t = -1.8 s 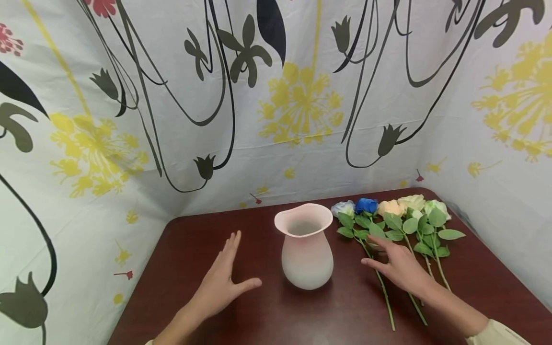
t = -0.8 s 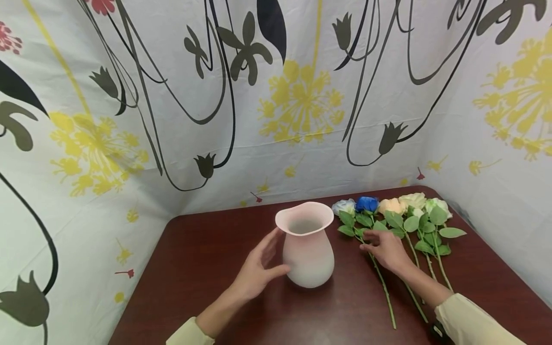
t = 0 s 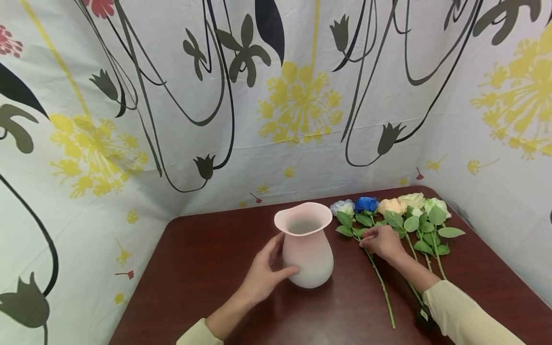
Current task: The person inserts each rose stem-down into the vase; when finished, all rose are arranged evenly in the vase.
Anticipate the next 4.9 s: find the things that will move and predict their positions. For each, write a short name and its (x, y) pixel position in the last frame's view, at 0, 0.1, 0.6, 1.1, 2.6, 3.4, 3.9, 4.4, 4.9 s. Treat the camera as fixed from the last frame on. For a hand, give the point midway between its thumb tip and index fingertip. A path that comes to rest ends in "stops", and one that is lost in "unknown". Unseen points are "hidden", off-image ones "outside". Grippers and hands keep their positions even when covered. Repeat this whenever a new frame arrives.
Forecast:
pale blue-white rose: (352, 228) (351, 228) (351, 224) (357, 213) (462, 130) (417, 110) (342, 137) (281, 180) (274, 209)
right hand: (368, 240) (367, 240) (366, 235) (367, 228) (440, 153) (397, 144) (343, 162) (302, 199) (298, 210)

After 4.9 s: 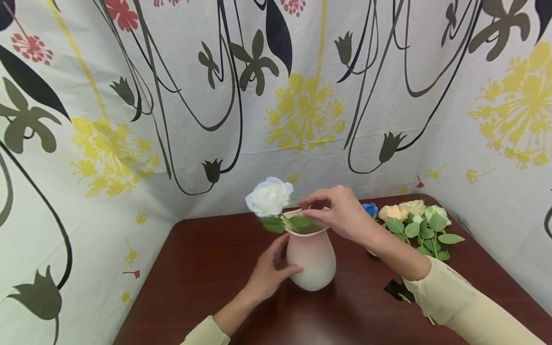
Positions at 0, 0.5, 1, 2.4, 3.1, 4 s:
dark blue rose: (371, 211) (371, 211) (371, 211) (371, 211) (371, 211) (375, 236)
right hand: (304, 211) (326, 196) (354, 185) (393, 223) (391, 234) (386, 244)

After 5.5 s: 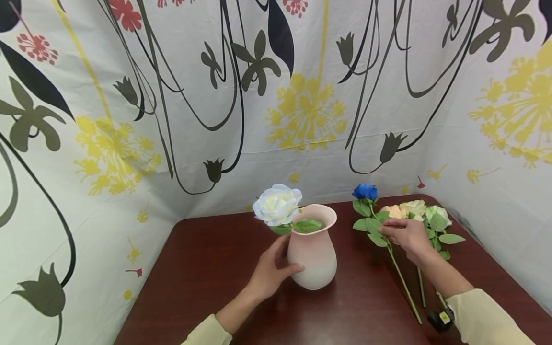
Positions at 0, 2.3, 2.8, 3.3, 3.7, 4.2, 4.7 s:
dark blue rose: (376, 220) (432, 126) (397, 140) (348, 160) (305, 182) (296, 190) (298, 186)
right hand: (386, 226) (424, 138) (392, 150) (349, 175) (320, 202) (311, 207) (312, 211)

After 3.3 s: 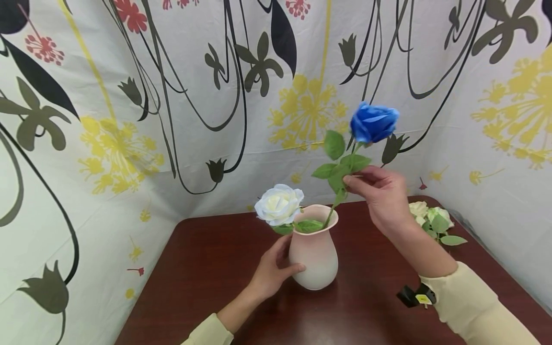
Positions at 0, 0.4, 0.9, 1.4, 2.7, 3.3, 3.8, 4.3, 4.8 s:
dark blue rose: (350, 161) (307, 182) (298, 191) (300, 187) stops
peach rose: (402, 229) (402, 229) (402, 229) (402, 229) (402, 229) (402, 229) (402, 229) (410, 239) (405, 239)
right hand: (350, 175) (321, 202) (313, 208) (314, 211) (413, 211) (420, 226) (419, 233) (411, 238) (409, 240)

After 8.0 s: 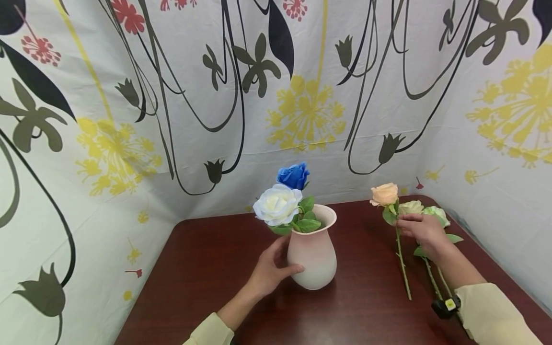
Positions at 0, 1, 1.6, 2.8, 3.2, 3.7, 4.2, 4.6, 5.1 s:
peach rose: (395, 219) (411, 179) (409, 153) (306, 207) stops
right hand: (401, 220) (418, 176) (413, 150) (323, 220) (316, 219) (319, 217) (343, 197) (384, 181) (425, 194)

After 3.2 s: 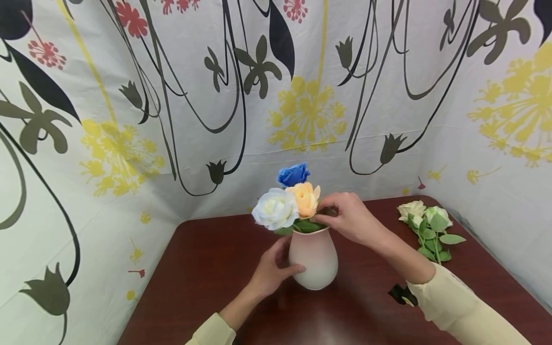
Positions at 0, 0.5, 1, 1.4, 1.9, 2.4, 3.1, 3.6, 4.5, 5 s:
cream rose: (418, 228) (418, 228) (418, 228) (418, 228) (418, 228) (418, 228) (422, 231) (413, 234) (409, 235) (414, 230)
right hand: (317, 219) (319, 217) (344, 198) (384, 181) (426, 194) (431, 223) (431, 239) (425, 239) (423, 239) (425, 230)

